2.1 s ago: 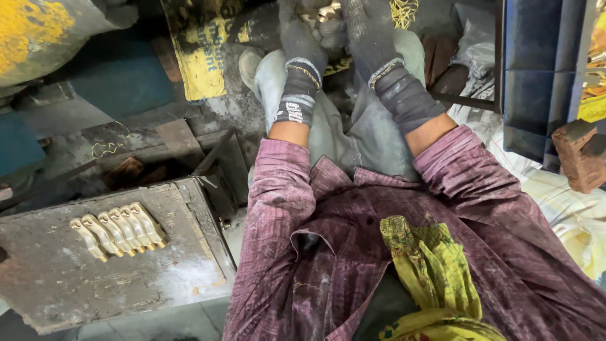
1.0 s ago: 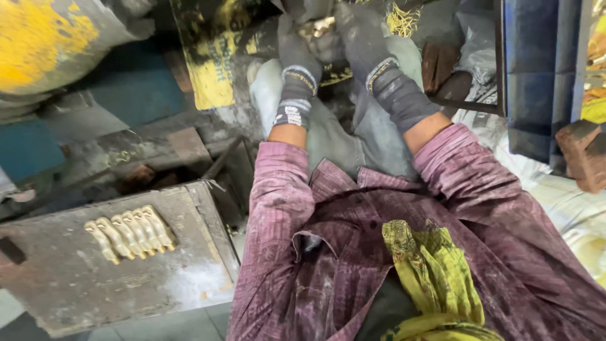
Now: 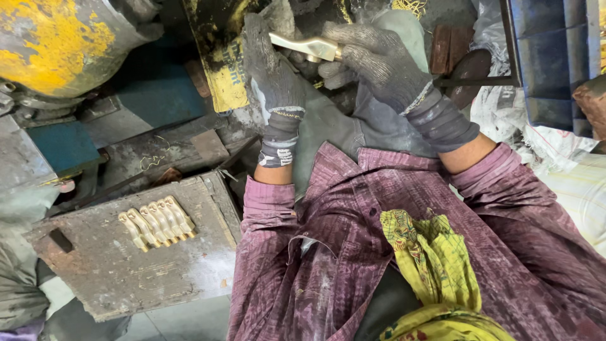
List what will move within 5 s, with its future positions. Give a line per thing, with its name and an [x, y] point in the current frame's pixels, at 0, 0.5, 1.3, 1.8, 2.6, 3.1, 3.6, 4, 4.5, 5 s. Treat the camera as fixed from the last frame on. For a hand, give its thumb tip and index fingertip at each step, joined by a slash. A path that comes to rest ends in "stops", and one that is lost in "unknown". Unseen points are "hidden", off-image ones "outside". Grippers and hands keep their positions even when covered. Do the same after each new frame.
brass lever handle: [308, 46] [313, 53] [326, 32] [321, 20] [320, 53] [313, 41] [322, 14] [323, 20] [320, 16] [312, 46]
left hand: [280, 53]/[257, 23] [280, 47]/[253, 22] outside outside [279, 61]/[270, 33] [283, 47]/[277, 27] [285, 8]/[300, 5] [290, 18]/[296, 7] outside [276, 70]/[263, 47]
right hand: [346, 54]/[325, 34] [333, 90]/[324, 28] [318, 52]/[317, 24] [314, 25]/[322, 29] [342, 72]/[328, 31] [338, 46]/[332, 27] [345, 13]/[343, 12] [343, 29]/[341, 2] [335, 21]/[344, 6] [342, 34]/[331, 21]

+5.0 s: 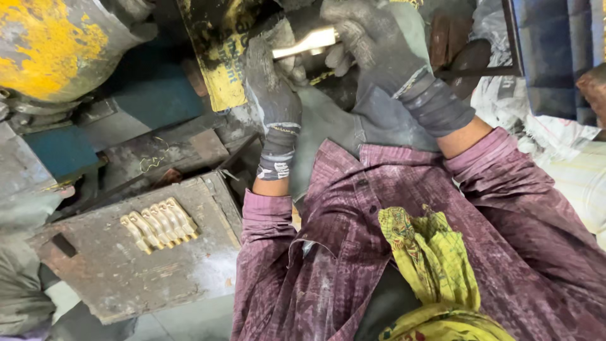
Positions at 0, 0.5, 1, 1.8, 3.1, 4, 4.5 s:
brass lever handle: [310, 43] [315, 49] [314, 43] [314, 35] [323, 24] [313, 59] [316, 62]
left hand: [274, 67]/[259, 44] [275, 77]/[263, 51] [281, 65]/[273, 48] [284, 10]/[305, 18] [310, 12]/[313, 6] [282, 66]/[257, 37] [279, 69]/[263, 36]
right hand: [340, 30]/[328, 17] [349, 34]/[333, 18] [354, 28]/[346, 6] [322, 63]/[307, 37] [312, 31]/[318, 24] [331, 80]/[322, 43] [335, 83]/[326, 45]

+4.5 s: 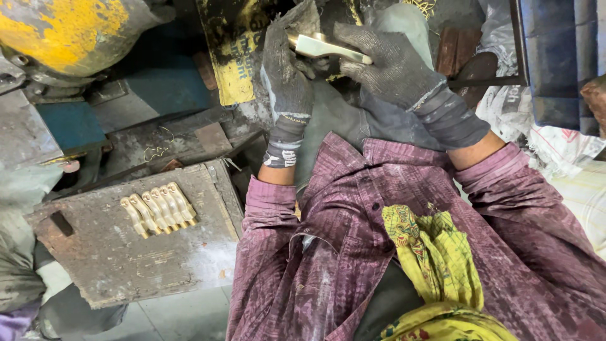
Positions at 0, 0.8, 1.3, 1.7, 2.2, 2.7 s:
brass lever handle: [329, 48] [140, 252] [105, 274] [105, 274] hidden hidden
left hand: [290, 59]/[278, 24] [138, 273]/[146, 257] [104, 295]/[122, 271] [112, 238]/[120, 234] [212, 128]/[196, 113] [311, 69]/[313, 51]
right hand: [346, 73]/[340, 32] [362, 56]/[358, 48] unknown

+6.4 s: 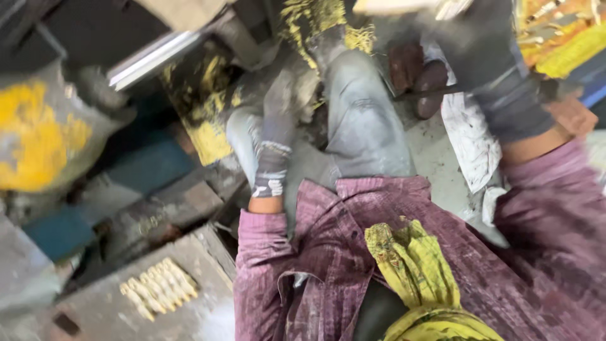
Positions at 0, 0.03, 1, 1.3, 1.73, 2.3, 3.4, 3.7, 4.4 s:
brass lever handle: [412, 6] [389, 24] [286, 66] [289, 65] [284, 64] [294, 63] [284, 61] [279, 78] [265, 69]
left hand: [287, 81]/[293, 69] [285, 82]/[292, 70] [275, 70]/[266, 56] [287, 65]/[274, 56] [278, 72]/[269, 60] [290, 74]/[271, 55] [261, 60]/[262, 56] [239, 72]/[249, 73] [231, 77]/[245, 72]
right hand: [402, 27]/[406, 6] [382, 44]/[384, 24] [289, 80]/[278, 59] [282, 79]/[273, 58] [277, 74]/[271, 62] [289, 76]/[290, 52] [283, 71]/[282, 58] [286, 86]/[280, 65] [273, 61]/[271, 62]

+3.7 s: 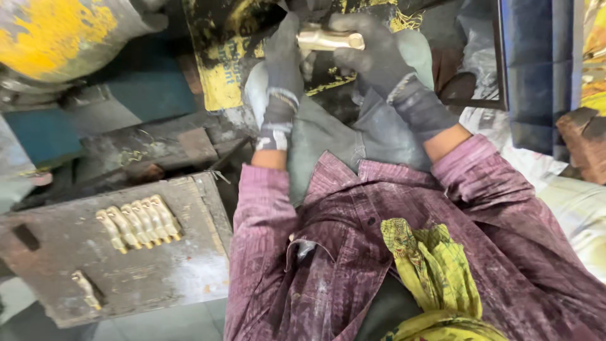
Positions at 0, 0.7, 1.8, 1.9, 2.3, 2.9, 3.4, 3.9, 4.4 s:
brass lever handle: [329, 40] [314, 25] [317, 26] [317, 23] [326, 37] [341, 24] [347, 23] [335, 23] [329, 17]
left hand: [287, 19]/[295, 25] [279, 21]/[291, 22] [284, 37]/[269, 37] [296, 29]/[268, 15] [273, 20]/[302, 28] [313, 14]/[311, 13] [337, 30]/[321, 13] unknown
right hand: [340, 50]/[341, 24] [324, 19]/[322, 20] [327, 7]/[319, 16] [329, 6]/[322, 17] [341, 47]/[346, 24] [339, 37]/[343, 14] [352, 31]/[355, 17] [351, 33]/[348, 21] [352, 28]/[356, 5]

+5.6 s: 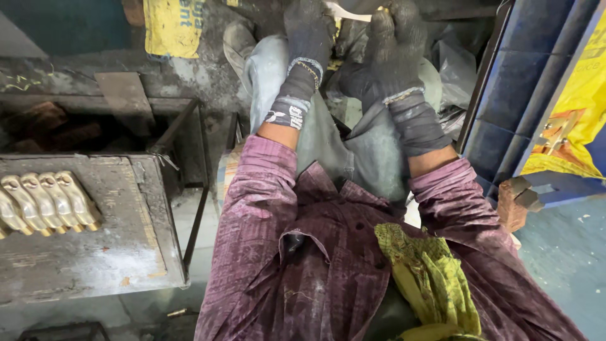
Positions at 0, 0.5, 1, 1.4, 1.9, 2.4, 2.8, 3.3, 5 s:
brass lever handle: [352, 14] [349, 13] [347, 11] [353, 29] [325, 11] [317, 15] [341, 17] [319, 18] [320, 4]
left hand: [326, 6]/[327, 1] [327, 13]/outside [329, 2]/outside [302, 11]/outside [296, 25]/outside [304, 43]/outside [338, 17]/outside [303, 41]/[292, 3] outside
right hand: [379, 17]/[385, 11] [377, 20]/[381, 10] [371, 26]/[372, 6] [384, 42]/[379, 31] [353, 35]/[350, 12] [337, 27]/[336, 26] [365, 22]/[363, 6] outside/[348, 2] [376, 77]/[396, 73]

